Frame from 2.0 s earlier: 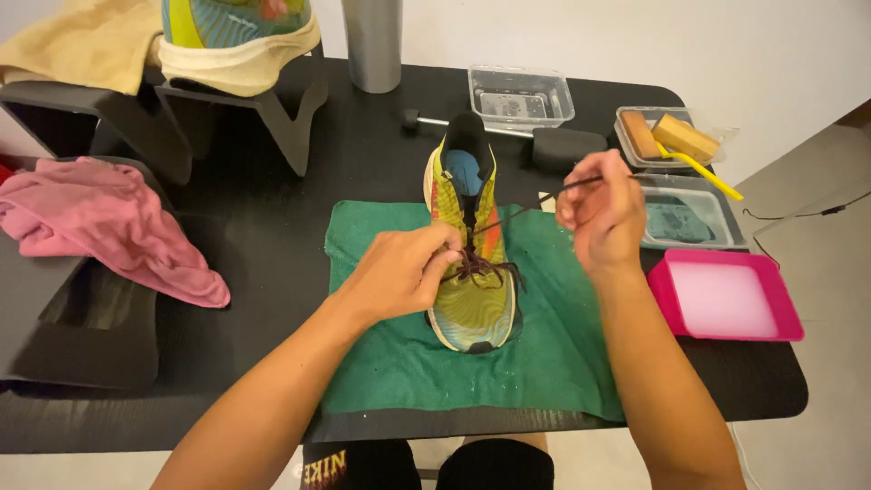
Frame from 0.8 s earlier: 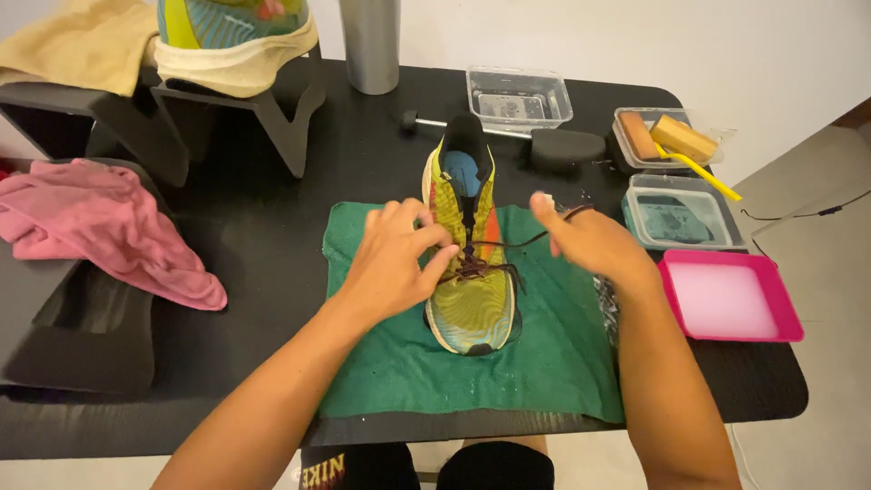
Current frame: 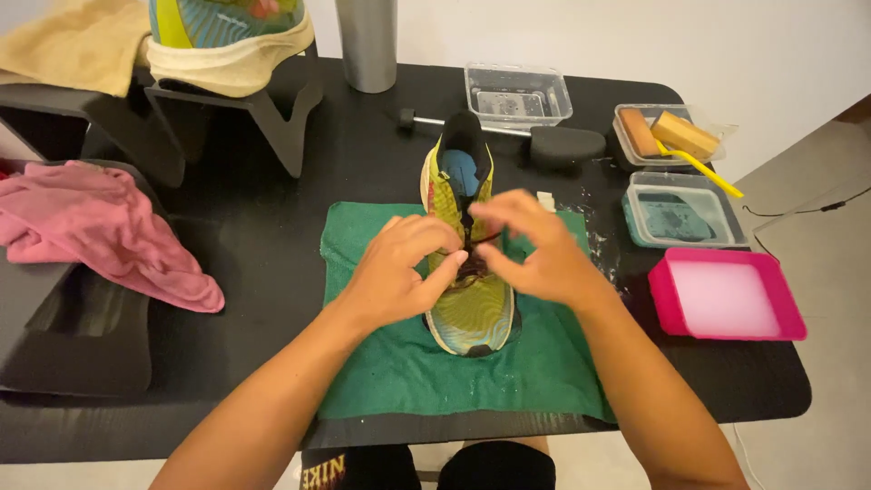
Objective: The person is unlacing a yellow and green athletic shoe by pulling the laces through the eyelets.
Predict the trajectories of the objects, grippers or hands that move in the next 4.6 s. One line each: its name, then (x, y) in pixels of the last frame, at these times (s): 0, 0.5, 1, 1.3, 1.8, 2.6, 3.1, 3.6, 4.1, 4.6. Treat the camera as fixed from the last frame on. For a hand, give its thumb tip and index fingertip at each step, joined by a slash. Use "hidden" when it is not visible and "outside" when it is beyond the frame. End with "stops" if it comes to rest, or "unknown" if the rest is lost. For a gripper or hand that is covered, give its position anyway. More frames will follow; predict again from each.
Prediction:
left hand: (460, 253)/(460, 260) (453, 245)/(454, 255) (445, 241)/(441, 256) (442, 243)/(445, 244) (442, 242)/(435, 253) (420, 221)/(425, 245) (446, 242)/(440, 243) (441, 246)/(433, 250) (431, 256)/(425, 256) (434, 242)/(424, 250)
right hand: (482, 250)/(470, 207) (472, 260)/(464, 233) (468, 266)/(490, 171) (477, 222)/(463, 181) (465, 207)/(477, 205) (456, 218)/(480, 209) (461, 194)/(475, 111) (442, 188)/(464, 102) stops

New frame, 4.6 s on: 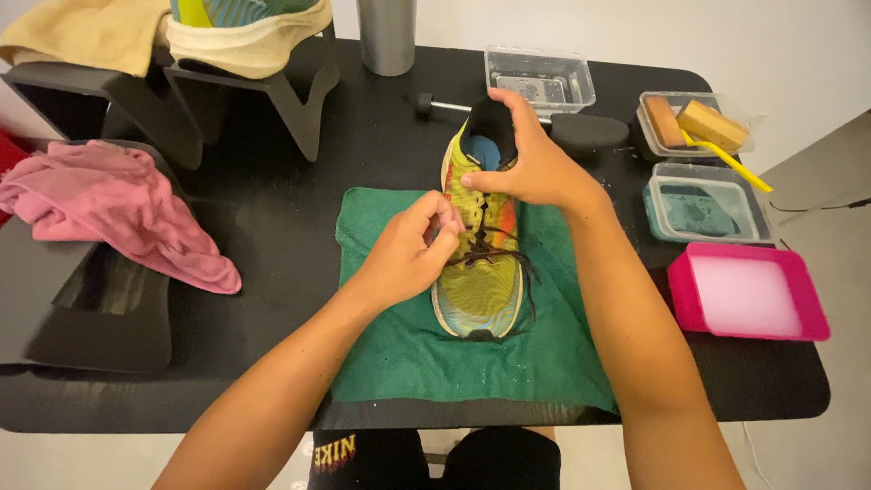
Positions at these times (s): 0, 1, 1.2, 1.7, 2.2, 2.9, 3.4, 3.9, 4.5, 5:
right hand: (464, 178)/(486, 92) (461, 183)/(487, 85) (462, 186)/(488, 90) (461, 184)/(488, 89) (461, 184)/(487, 87) (460, 186)/(487, 89) (492, 216)/(484, 183) (475, 231)/(482, 230) stops

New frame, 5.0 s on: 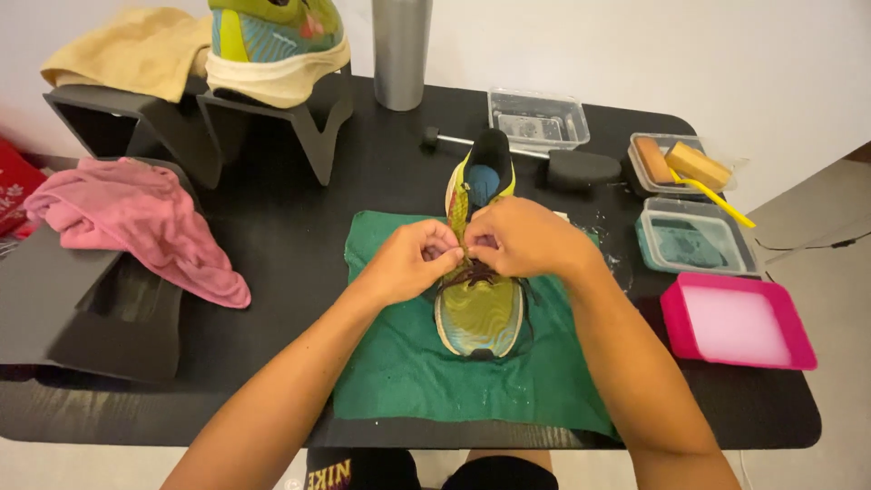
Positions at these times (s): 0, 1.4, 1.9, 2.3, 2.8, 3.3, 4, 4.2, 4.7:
left hand: (458, 258)/(455, 249) (455, 258)/(455, 263) (440, 249)/(441, 256) (443, 254)/(440, 263) (455, 253)/(456, 220) (464, 263)/(460, 258) (453, 225)/(464, 254) (459, 252)/(476, 240) (467, 282)/(477, 281)
right hand: (474, 254)/(487, 255) (473, 248)/(481, 256) (466, 248)/(443, 233) (461, 251)/(457, 249) (496, 275)/(491, 250) (495, 252)/(503, 247) (487, 277)/(495, 266) (479, 254)/(485, 244) (486, 266)/(492, 263)

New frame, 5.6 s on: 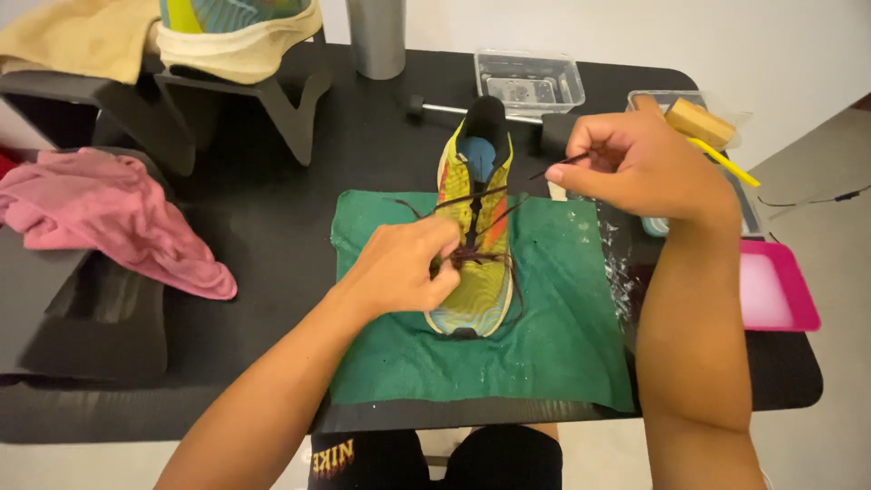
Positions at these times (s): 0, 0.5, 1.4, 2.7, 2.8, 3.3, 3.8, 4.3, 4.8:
dark shoelace: (475, 242) (474, 242) (477, 241) (460, 232) (473, 238) (487, 258) (489, 257) (471, 258) (473, 261)
left hand: (439, 268)/(432, 259) (430, 275)/(427, 277) (463, 276)/(463, 265) (314, 190)/(375, 231) (287, 171)/(373, 229) (355, 204)/(377, 166) (483, 283)/(473, 238) (457, 271)/(446, 242) (458, 270)/(444, 244)
right hand: (550, 177)/(587, 181) (563, 171)/(606, 180) (556, 177)/(592, 186) (653, 104)/(651, 131) (659, 77)/(686, 130) (686, 109)/(697, 69) (566, 179)/(567, 155) (489, 260)/(494, 254) (488, 262)/(487, 262)

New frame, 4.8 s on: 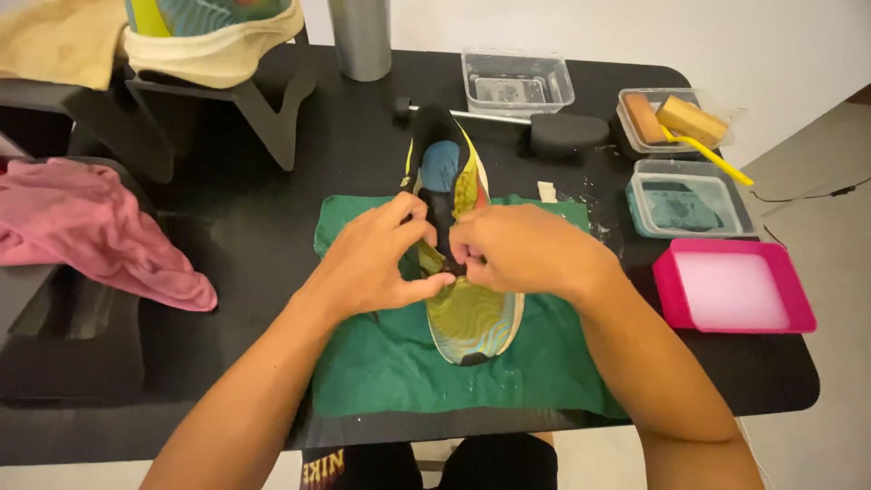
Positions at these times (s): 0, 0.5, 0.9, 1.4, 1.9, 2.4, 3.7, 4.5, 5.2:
right hand: (473, 267)/(473, 267) (487, 278)/(481, 269) (495, 270)/(497, 257) (493, 235)/(502, 223) (490, 273)/(490, 264) (479, 270)/(473, 263) (487, 277)/(473, 258) (484, 285)/(475, 280) (478, 281)/(472, 276)

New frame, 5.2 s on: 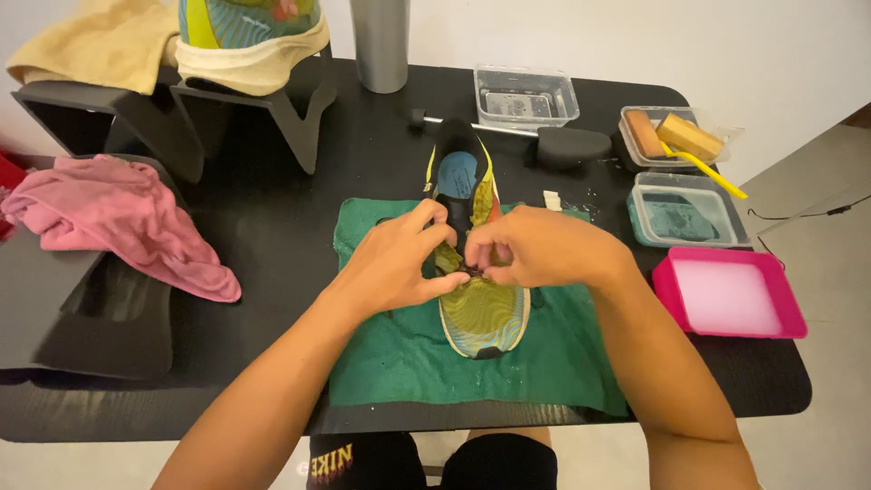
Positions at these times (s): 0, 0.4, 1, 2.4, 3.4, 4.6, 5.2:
right hand: (488, 278)/(483, 274) (498, 278)/(496, 276) (511, 272)/(513, 264) (510, 245)/(504, 241) (498, 274)/(511, 263) (531, 255)/(526, 248) (533, 241)/(525, 260)

